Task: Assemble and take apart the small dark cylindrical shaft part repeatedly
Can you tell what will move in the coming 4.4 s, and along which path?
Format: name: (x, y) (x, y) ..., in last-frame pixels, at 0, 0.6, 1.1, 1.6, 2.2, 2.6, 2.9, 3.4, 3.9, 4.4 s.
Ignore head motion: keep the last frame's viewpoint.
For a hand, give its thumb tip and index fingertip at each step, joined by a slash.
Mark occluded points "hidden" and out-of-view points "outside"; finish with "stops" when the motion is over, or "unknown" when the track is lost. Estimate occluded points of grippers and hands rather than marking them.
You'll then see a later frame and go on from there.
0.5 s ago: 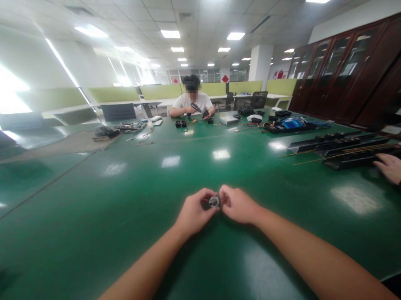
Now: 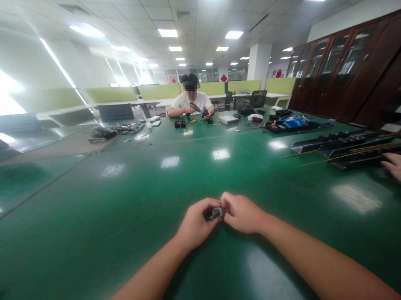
small dark cylindrical shaft part: (216, 213) (214, 205) (214, 206) (211, 204) (212, 199) (213, 202) (212, 206) stops
left hand: (220, 217)/(223, 211) (222, 214)/(217, 208) (220, 213)/(215, 205) (218, 211)/(215, 200) (217, 206)/(216, 198) (214, 207)/(217, 195) (212, 212)/(214, 197) (217, 216)/(217, 205) stops
right hand: (227, 215)/(225, 211) (224, 212)/(225, 212) (226, 213)/(221, 213) (227, 216)/(223, 215) (226, 218)/(225, 218) (228, 208)/(223, 202) (225, 211)/(220, 200) (225, 212)/(220, 209) stops

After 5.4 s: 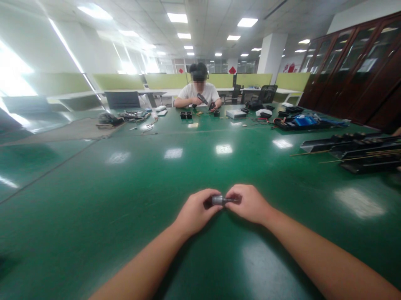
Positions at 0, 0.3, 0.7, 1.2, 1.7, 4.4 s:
left hand: (220, 207)/(221, 196) (219, 206)/(220, 196) (218, 204)/(219, 194) (217, 203)/(218, 192) (215, 201)/(215, 190) (152, 220)/(149, 207)
right hand: (229, 204)/(226, 202) (229, 203)/(228, 201) (229, 201)/(227, 200) (231, 199)/(229, 198) (232, 198)/(230, 197) (220, 209)/(219, 205)

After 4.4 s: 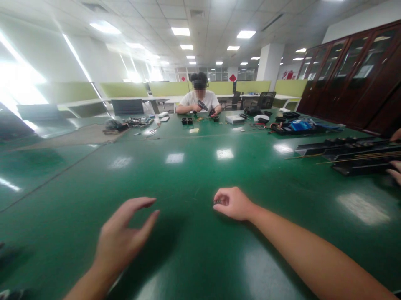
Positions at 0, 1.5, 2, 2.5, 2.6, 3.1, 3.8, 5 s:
small dark cylindrical shaft part: hidden hidden hidden (147, 216) (179, 209) (210, 199) stops
right hand: (215, 208)/(215, 204) (211, 224)/(211, 216) (211, 224)/(210, 216) (212, 224)/(211, 217) (212, 222)/(214, 216) (218, 217)/(219, 214) (218, 218)/(221, 215) (217, 218)/(224, 215)

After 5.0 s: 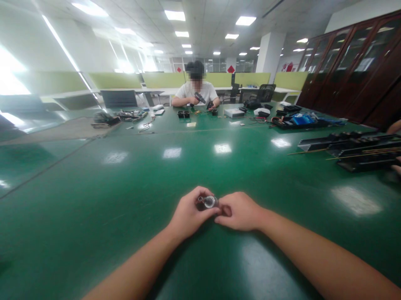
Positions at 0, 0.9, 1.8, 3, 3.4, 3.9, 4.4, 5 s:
left hand: (220, 210)/(212, 200) (214, 206)/(212, 198) (214, 206)/(217, 193) (214, 207)/(215, 198) (214, 207)/(215, 198) (214, 207)/(215, 197) (212, 205)/(213, 197) (210, 204)/(211, 195)
right hand: (218, 221)/(226, 217) (218, 221)/(222, 217) (222, 205)/(217, 193) (219, 206)/(215, 203) (220, 205)/(217, 203) (220, 204)/(217, 203) (220, 204)/(218, 202) (221, 203)/(219, 201)

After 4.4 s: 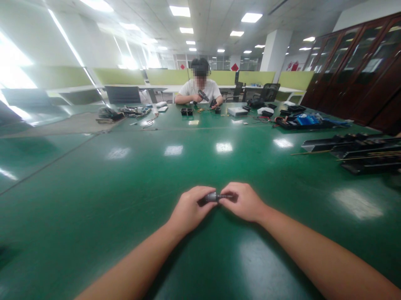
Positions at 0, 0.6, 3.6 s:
left hand: (215, 202)/(216, 194) (213, 201)/(214, 192) (212, 236)/(221, 213)
right hand: (222, 201)/(221, 199) (223, 200)/(222, 198) (215, 225)/(216, 224)

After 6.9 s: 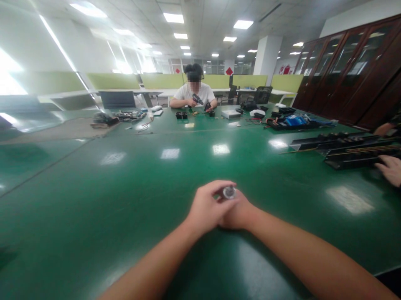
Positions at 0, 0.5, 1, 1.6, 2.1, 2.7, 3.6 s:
small dark cylindrical shaft part: (228, 193) (194, 197) (199, 203) (201, 198) (199, 201) (201, 201) (203, 203)
left hand: (236, 199)/(234, 187) (203, 203)/(198, 193) (204, 207)/(204, 197) (206, 205)/(205, 195) (202, 205)/(202, 198) (204, 206)/(204, 198) (207, 209)/(207, 201)
right hand: (211, 209)/(216, 209) (219, 205)/(226, 210) (220, 205)/(225, 210) (219, 205)/(223, 209) (219, 205)/(213, 197) (214, 207)/(209, 200) (214, 207)/(210, 204)

